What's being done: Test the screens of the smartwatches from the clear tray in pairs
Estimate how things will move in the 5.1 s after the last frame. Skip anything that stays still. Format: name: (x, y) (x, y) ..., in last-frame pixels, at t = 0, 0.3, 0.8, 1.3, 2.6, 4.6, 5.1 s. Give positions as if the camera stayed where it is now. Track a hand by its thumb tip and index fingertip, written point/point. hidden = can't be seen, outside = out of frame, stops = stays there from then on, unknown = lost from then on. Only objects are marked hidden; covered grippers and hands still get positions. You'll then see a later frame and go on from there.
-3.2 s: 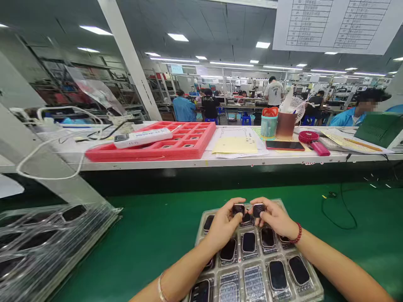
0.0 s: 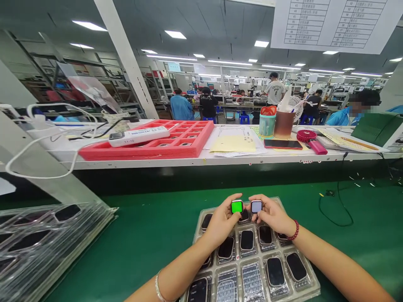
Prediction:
smartwatch with pink metal case: (256, 206) (256, 207) (256, 207) (258, 210) (257, 207) (255, 204) (261, 198)
left hand: (242, 212)/(243, 195) (242, 211)/(241, 195) (245, 209)/(242, 197) (246, 207)/(244, 207) (245, 212)/(244, 199) (245, 212)/(241, 200) unknown

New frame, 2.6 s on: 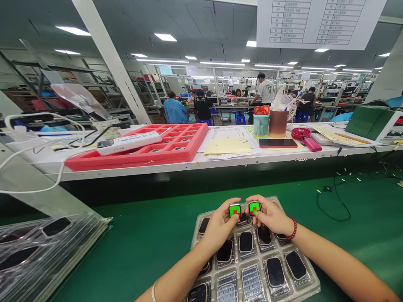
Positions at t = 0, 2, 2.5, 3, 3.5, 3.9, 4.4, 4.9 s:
smartwatch with pink metal case: (254, 208) (253, 205) (258, 199) (263, 192) (257, 210) stops

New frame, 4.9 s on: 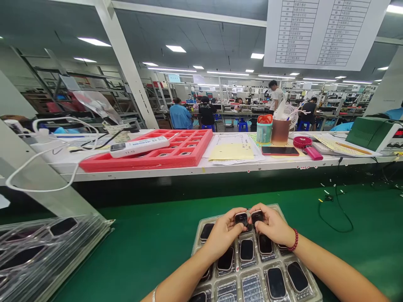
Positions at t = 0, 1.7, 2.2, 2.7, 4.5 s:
smartwatch with pink metal case: (241, 219) hidden (227, 215) (231, 216) (220, 219)
smartwatch with pink metal case: (258, 217) (256, 216) (238, 293) (246, 298) (263, 203)
right hand: (256, 224)/(250, 214) (259, 209)/(249, 208) outside/(229, 276) (258, 300)/(224, 285) (267, 225)/(259, 194)

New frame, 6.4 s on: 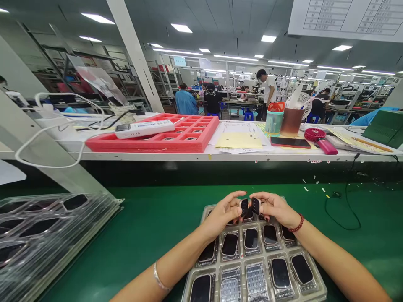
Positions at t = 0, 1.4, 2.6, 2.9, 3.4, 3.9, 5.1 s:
smartwatch with pink metal case: (244, 207) (239, 208) hidden hidden hidden (231, 283) (231, 283)
smartwatch with pink metal case: (256, 206) (258, 207) (256, 281) stops
smartwatch with pink metal case: (280, 273) (280, 273) (280, 273) (285, 282) (246, 196) (248, 199) (244, 201)
smartwatch with pink metal case: (302, 268) (302, 268) (302, 268) (303, 256) (263, 195) (262, 197) (261, 201)
left hand: (244, 209)/(245, 196) (242, 215)/(245, 202) (278, 291)/(275, 275) outside/(283, 280) (249, 200)/(250, 196) (248, 198)/(248, 186) (248, 205)/(250, 195)
right hand: (257, 211)/(250, 199) (257, 215)/(250, 202) (313, 276)/(306, 274) (311, 269)/(311, 263) (261, 195)/(256, 190) (266, 195)/(258, 189) (260, 205)/(256, 195)

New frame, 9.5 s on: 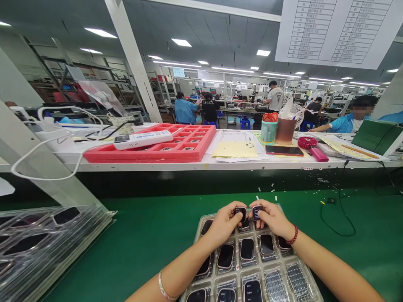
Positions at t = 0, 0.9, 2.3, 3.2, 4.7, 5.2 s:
left hand: (245, 214)/(247, 211) (244, 213)/(245, 206) (243, 218)/(245, 204) (244, 214)/(245, 204) (243, 206)/(245, 208) (244, 211)/(245, 201)

